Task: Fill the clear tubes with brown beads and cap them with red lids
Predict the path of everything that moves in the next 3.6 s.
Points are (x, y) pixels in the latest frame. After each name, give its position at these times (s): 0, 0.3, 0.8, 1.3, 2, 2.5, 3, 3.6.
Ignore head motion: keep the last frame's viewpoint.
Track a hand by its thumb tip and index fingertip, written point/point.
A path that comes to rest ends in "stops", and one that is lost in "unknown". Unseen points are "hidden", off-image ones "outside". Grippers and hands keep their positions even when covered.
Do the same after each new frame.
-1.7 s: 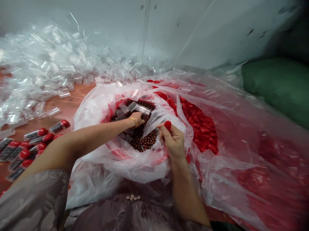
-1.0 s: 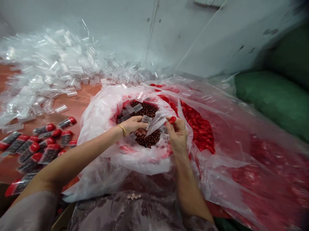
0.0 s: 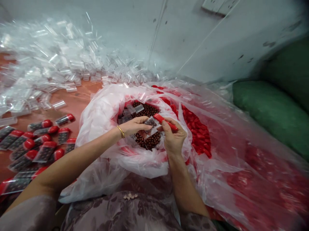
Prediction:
clear plastic tube: (150, 123) (150, 123) (151, 131) (146, 132) (147, 140) hidden hidden hidden
red lid: (158, 117) (157, 120) (158, 129) (152, 132) (151, 141) (114, 136) (62, 129) hidden
left hand: (156, 129)/(152, 127) (157, 127)/(151, 127) (159, 140)/(156, 135) (150, 140)/(149, 138) (147, 143)/(146, 138) unknown
right hand: (162, 120)/(162, 118) (159, 125)/(159, 121) (160, 135)/(160, 129) (154, 139)/(151, 129) (152, 123)/(142, 115) (204, 139)/(201, 135) (206, 141)/(207, 140) (147, 125)/(144, 119)

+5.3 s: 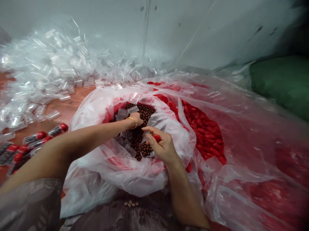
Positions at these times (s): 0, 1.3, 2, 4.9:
red lid: (157, 138) (146, 122) (142, 123) hidden
left hand: (144, 119)/(141, 121) (143, 140)/(144, 129) (143, 136)/(142, 130) (135, 122)/(127, 122)
right hand: (146, 135)/(141, 131) (149, 131)/(145, 122) (145, 128)/(141, 115) unknown

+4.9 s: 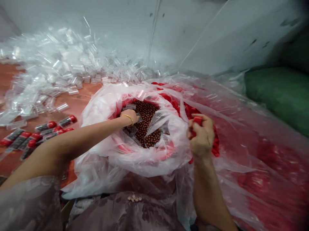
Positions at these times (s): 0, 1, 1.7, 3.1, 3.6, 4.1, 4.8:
clear plastic tube: (139, 119) (152, 109) (150, 122) (149, 135) hidden hidden hidden
red lid: hidden (172, 116) (156, 117) (152, 136) hidden hidden hidden
left hand: (141, 117)/(133, 117) (156, 114)/(151, 110) (155, 128)/(154, 123) (148, 141)/(146, 137) unknown

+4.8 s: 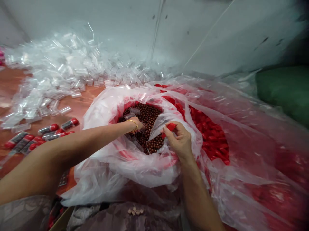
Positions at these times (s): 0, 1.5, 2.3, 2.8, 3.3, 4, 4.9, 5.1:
clear plastic tube: hidden (141, 109) (147, 115) (146, 117) (147, 115) (142, 112) (144, 112) (144, 113)
red lid: (170, 127) (139, 134) (160, 108) (158, 113) (168, 108) (141, 138) (145, 127) (165, 107)
left hand: (146, 128)/(141, 130) (148, 114)/(146, 109) (150, 122)/(151, 116) (148, 123)/(151, 117) (150, 122)/(152, 114) (148, 116)/(148, 111) (149, 118)/(148, 112) (151, 119)/(149, 112)
right hand: (163, 128)/(164, 126) (139, 131)/(144, 133) (155, 110)/(154, 108) (155, 115)/(152, 114) (164, 108)/(161, 114) (142, 138)/(144, 139) (143, 128)/(144, 130) (155, 108)/(156, 111)

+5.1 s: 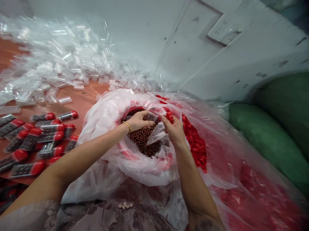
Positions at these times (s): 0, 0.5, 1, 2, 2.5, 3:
clear plastic tube: (151, 118) (152, 120) (153, 120) (152, 129) (152, 132) (150, 133)
red lid: (169, 117) (167, 116) (167, 115) (158, 128) (158, 133) (155, 133)
left hand: (157, 124)/(155, 118) (158, 128)/(158, 120) (158, 128)/(159, 121) (159, 133)/(151, 133) (152, 139)/(149, 136) (150, 141)/(148, 139)
right hand: (161, 116)/(159, 118) (159, 117)/(157, 117) (169, 113)/(160, 116) (159, 133)/(156, 122) (157, 140)/(158, 125) (167, 124)/(157, 127)

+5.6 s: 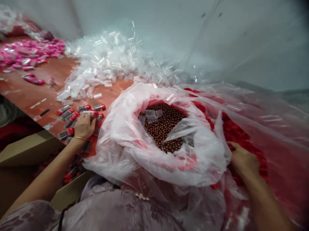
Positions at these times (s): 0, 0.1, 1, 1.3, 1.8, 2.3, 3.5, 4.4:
red lid: hidden hidden (235, 157) (247, 161) (191, 145) (192, 144) (195, 143) (186, 116)
left hand: (96, 119)/(92, 116) (99, 117)/(95, 112) (153, 115)/(157, 116) (156, 113)/(159, 114) (153, 119)/(152, 119) (162, 125)/(163, 125) (178, 127)/(176, 120) (177, 129)/(176, 125)

